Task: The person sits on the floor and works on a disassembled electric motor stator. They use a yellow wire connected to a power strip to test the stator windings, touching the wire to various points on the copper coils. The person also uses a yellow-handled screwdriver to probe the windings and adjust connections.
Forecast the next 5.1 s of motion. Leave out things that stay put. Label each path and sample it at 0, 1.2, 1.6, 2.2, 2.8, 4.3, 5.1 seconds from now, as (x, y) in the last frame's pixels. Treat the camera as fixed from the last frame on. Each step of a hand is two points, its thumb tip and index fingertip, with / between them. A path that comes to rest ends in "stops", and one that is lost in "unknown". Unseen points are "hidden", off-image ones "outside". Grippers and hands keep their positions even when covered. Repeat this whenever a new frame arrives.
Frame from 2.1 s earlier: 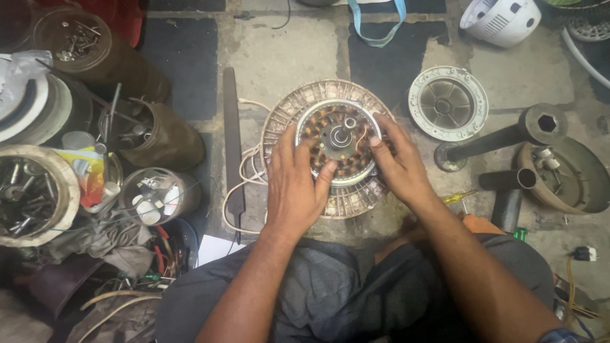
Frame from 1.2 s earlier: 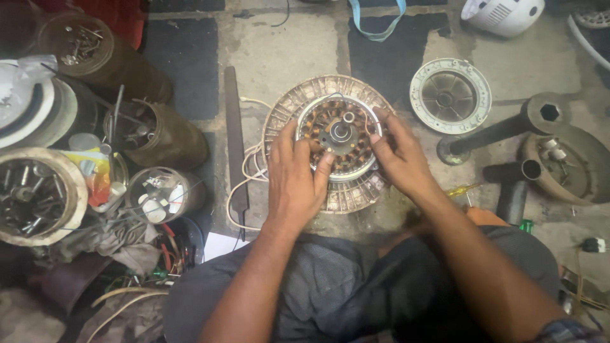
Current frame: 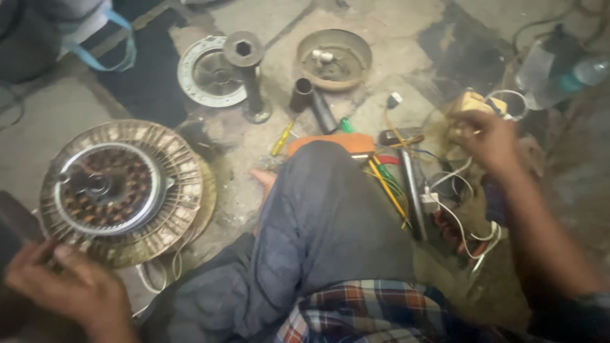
orange and white power strip with red light: (331, 143) (245, 142) (241, 132) stops
yellow test wire with plug: (405, 145) (405, 145) (405, 145) (408, 103) (549, 37) outside outside
left hand: (60, 255)/(53, 250) (67, 253)/(66, 253) unknown
right hand: (464, 125)/(458, 115) (268, 134)/(268, 122) (401, 95)/(399, 89) (478, 56)/(480, 49) (514, 47)/(508, 28) (284, 325)/(260, 318) outside

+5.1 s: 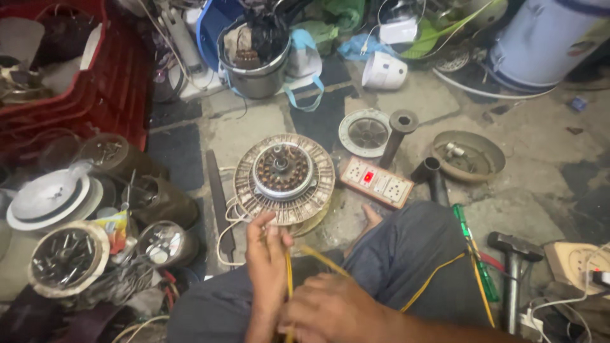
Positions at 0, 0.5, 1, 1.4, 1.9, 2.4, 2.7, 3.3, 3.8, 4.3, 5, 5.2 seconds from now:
yellow test wire with plug: (324, 262) (339, 271) (291, 280) (319, 291) (356, 284) (341, 273) (337, 270) (343, 270) (319, 220) (309, 214) stops
left hand: (276, 229)/(277, 216) (270, 236)/(270, 229) (292, 235)/(293, 224) (291, 243)/(303, 250) (259, 238)/(267, 234) (245, 239)/(246, 238) (240, 239)/(242, 241) (277, 224)/(276, 225) (223, 163)/(226, 167) (232, 163)/(231, 164) stops
right hand: (291, 329)/(288, 314) (354, 203)/(339, 213) (310, 267)/(308, 264) (342, 217)/(336, 195) (421, 157)/(424, 168) (397, 188)/(395, 180) (400, 191)/(396, 187) (287, 231)/(282, 227) (352, 143)/(348, 146) (342, 151)/(338, 158) (339, 154)/(335, 161) (337, 155)/(335, 161)

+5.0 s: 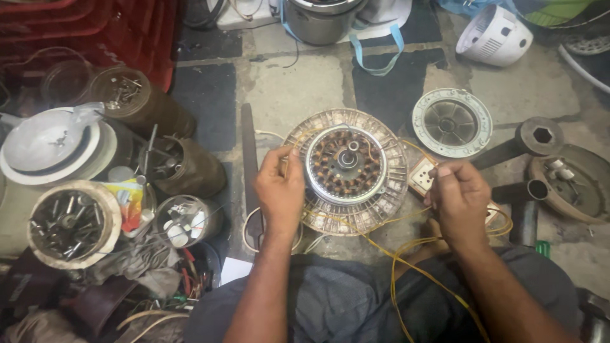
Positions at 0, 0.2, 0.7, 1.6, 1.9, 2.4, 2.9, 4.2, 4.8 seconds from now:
left hand: (295, 153)/(293, 150) (295, 153)/(293, 150) (296, 155)/(294, 151) (330, 172)/(328, 165) (317, 169)/(315, 162) (279, 153)/(281, 158) (302, 137)/(295, 140) stops
right hand: (443, 169)/(435, 176) (440, 169)/(433, 175) (438, 169)/(432, 175) (425, 182)/(425, 178) (438, 175)/(436, 171) (440, 174)/(437, 169) (437, 170)/(434, 166) (434, 167)/(432, 162) (430, 168)/(429, 163)

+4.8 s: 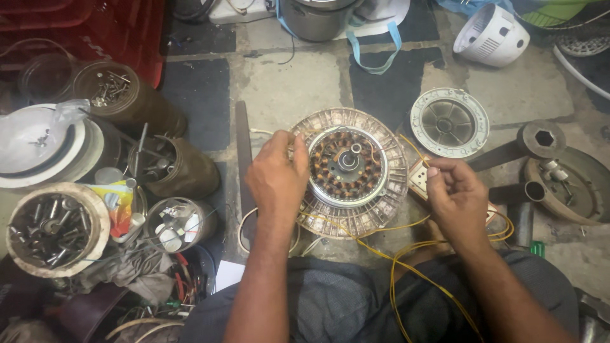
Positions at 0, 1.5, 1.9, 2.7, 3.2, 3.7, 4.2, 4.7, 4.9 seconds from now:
left hand: (299, 138)/(291, 142) (303, 137)/(295, 140) (305, 137)/(295, 143) (325, 145)/(319, 146) (372, 155)/(364, 156) (382, 154)/(371, 157) (380, 153)/(370, 155) (378, 152)/(368, 154) (320, 144)/(316, 144)
right hand: (431, 171)/(429, 166) (441, 176)/(438, 170) (427, 182)/(423, 177) (426, 180)/(424, 176) (425, 180)/(422, 177) (427, 182)/(424, 178) (427, 181)/(424, 178) (429, 181)/(426, 178) (441, 183)/(437, 177)

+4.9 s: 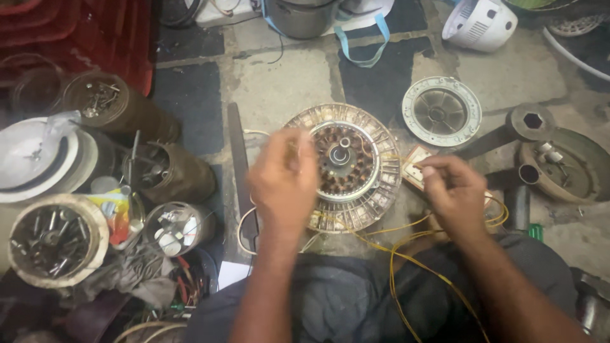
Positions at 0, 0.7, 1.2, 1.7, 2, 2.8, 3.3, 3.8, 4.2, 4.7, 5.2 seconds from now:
yellow test wire with plug: (395, 252) (404, 294) (356, 268) (394, 258) (393, 250) (381, 246) stops
left hand: (306, 138)/(302, 138) (325, 222)/(325, 222) (278, 200)/(284, 200) (257, 196)/(263, 195) (256, 194)/(261, 192) (281, 168)/(269, 148) (293, 146)/(293, 141) (308, 159)/(294, 137) (308, 162)/(302, 132) (311, 170)/(306, 141) (311, 169)/(305, 141)
right hand: (428, 171)/(424, 166) (341, 245)/(340, 236) (367, 231)/(368, 214) (489, 217)/(477, 194) (476, 212)/(473, 198) (430, 178)/(426, 153) (329, 170)/(340, 128) (357, 170)/(356, 125) (355, 169)/(350, 131) (362, 157)/(360, 128) (368, 149)/(361, 127)

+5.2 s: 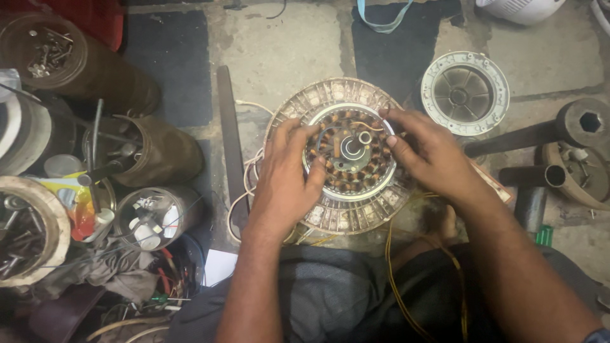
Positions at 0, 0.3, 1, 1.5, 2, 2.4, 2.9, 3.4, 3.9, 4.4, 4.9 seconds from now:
left hand: (318, 163)/(313, 128) (319, 162)/(313, 126) (309, 160)/(305, 139) (304, 157)/(309, 134) (303, 158)/(309, 137) (303, 159)/(310, 135) (309, 167)/(330, 160) (307, 169)/(327, 168) (292, 153)/(302, 140) (289, 144)/(291, 131) (292, 145)/(295, 133)
right hand: (390, 142)/(383, 113) (381, 154)/(384, 113) (380, 153)/(382, 111) (382, 148)/(380, 111) (381, 149)/(379, 112) (381, 148)/(379, 112) (380, 150)/(380, 113) (380, 150)/(379, 114) (393, 136)/(384, 111) (388, 139)/(383, 111) (384, 144)/(381, 111)

